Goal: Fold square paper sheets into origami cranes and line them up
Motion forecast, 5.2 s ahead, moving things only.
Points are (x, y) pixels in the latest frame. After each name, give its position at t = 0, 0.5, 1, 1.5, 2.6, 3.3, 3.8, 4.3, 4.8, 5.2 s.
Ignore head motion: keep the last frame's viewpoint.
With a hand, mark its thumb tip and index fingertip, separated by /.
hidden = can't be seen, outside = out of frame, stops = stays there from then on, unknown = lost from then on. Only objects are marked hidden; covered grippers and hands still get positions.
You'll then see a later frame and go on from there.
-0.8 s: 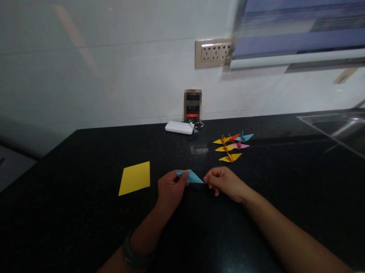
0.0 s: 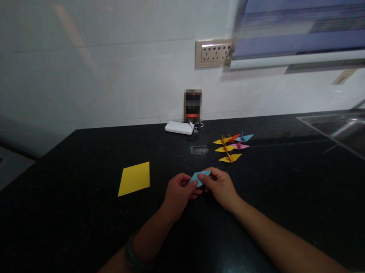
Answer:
light blue origami paper: (198, 179) (197, 178) (197, 181) (196, 180) (198, 178) (197, 182) (198, 186) (197, 186) (198, 187) (194, 189)
right hand: (198, 175)/(200, 177) (205, 168)/(197, 172) (198, 177)/(199, 179) stops

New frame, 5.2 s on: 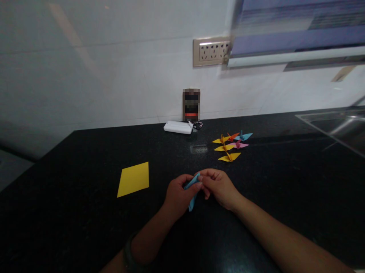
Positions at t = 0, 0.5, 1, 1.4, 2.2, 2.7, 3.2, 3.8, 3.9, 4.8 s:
light blue origami paper: (193, 189) (193, 191) (194, 192) (194, 192) (194, 192) (195, 193) (196, 180) (195, 178) (195, 178) (193, 184)
left hand: (201, 183)/(199, 183) (200, 186)/(202, 185) (200, 185)/(202, 184) (201, 185)/(204, 185) (202, 185)/(206, 186) (202, 187)/(206, 185) (194, 175)/(191, 170) (200, 182)/(198, 181) (199, 182)/(198, 183) (196, 179)/(195, 181)
right hand: (198, 176)/(195, 178) (198, 177)/(195, 178) (197, 180)/(197, 181) (197, 180)/(198, 181) (197, 182)/(199, 183) (203, 168)/(204, 184) (203, 170)/(207, 176) (198, 175)/(202, 181) (197, 175)/(201, 181) (193, 183)/(200, 189)

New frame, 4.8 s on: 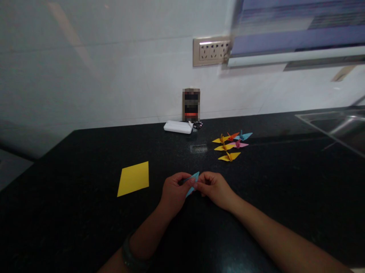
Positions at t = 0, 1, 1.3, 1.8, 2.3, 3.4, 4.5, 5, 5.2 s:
light blue origami paper: (193, 184) (193, 184) (193, 183) (192, 183) (194, 184) (192, 176) (193, 175) (194, 178) (195, 178)
left hand: (196, 179)/(195, 181) (197, 182)/(195, 181) (197, 182)/(195, 181) (196, 180)/(194, 179) (198, 182)/(194, 178) (195, 177)/(193, 180) (193, 175)/(197, 179) (195, 176)/(201, 181) (199, 183)/(203, 179)
right hand: (193, 183)/(199, 188) (196, 177)/(199, 181) (197, 177)/(200, 182) (198, 174)/(197, 181) (201, 170)/(200, 182) (194, 180)/(199, 185) (198, 183)/(196, 183) (197, 182)/(198, 177) (198, 180)/(197, 175)

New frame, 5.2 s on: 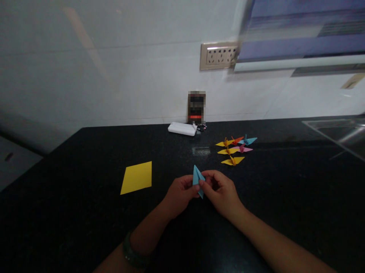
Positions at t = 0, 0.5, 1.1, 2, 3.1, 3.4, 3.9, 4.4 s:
left hand: (203, 185)/(207, 182) (199, 186)/(206, 182) (200, 186)/(205, 181) (202, 183)/(206, 184) (202, 183)/(207, 181) (199, 180)/(204, 178) (193, 174)/(201, 178) (193, 174)/(200, 178)
right hand: (201, 182)/(200, 177) (202, 180)/(201, 178) (208, 176)/(203, 176) (202, 182)/(199, 182) (201, 185)/(196, 181) (203, 183)/(196, 189) (201, 187)/(191, 178) (200, 189)/(191, 181)

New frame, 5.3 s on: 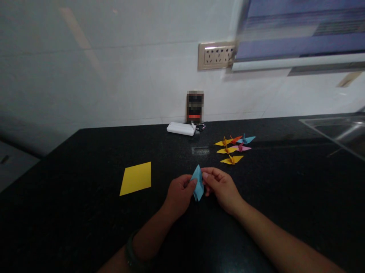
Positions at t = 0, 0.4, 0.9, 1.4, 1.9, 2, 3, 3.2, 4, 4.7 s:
left hand: (198, 179)/(201, 184) (197, 177)/(198, 182) (196, 177)/(197, 184) (195, 177)/(196, 178) (199, 181)/(198, 181) (199, 181)/(198, 180) (195, 177)/(197, 176) (197, 177)/(198, 179) (194, 175)/(194, 179) (194, 175)/(194, 180)
right hand: (203, 173)/(200, 174) (199, 176)/(200, 181) (198, 178)/(198, 180) (202, 184)/(198, 180) (199, 177)/(198, 181) (199, 177)/(198, 181) (199, 178)/(201, 184) (199, 178)/(205, 186) (199, 186)/(200, 190) (206, 169)/(208, 173)

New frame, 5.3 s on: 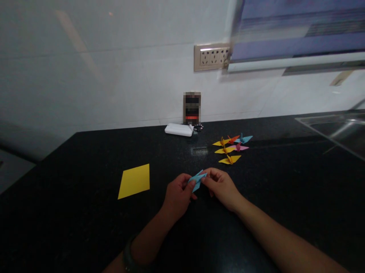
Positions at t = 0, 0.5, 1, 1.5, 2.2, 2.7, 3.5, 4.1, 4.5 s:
left hand: (196, 180)/(196, 184) (196, 181)/(197, 183) (197, 178)/(197, 183) (198, 179)/(198, 184) (199, 180)/(197, 182) (203, 186)/(203, 191) (193, 175)/(192, 181) (198, 179)/(196, 194) (192, 173)/(193, 184)
right hand: (200, 177)/(199, 177) (205, 173)/(200, 176) (200, 176)/(202, 179) (205, 167)/(209, 182) (199, 177)/(202, 179) (199, 178)/(200, 182) (205, 169)/(205, 181) (204, 170)/(205, 180) (201, 174)/(203, 186)

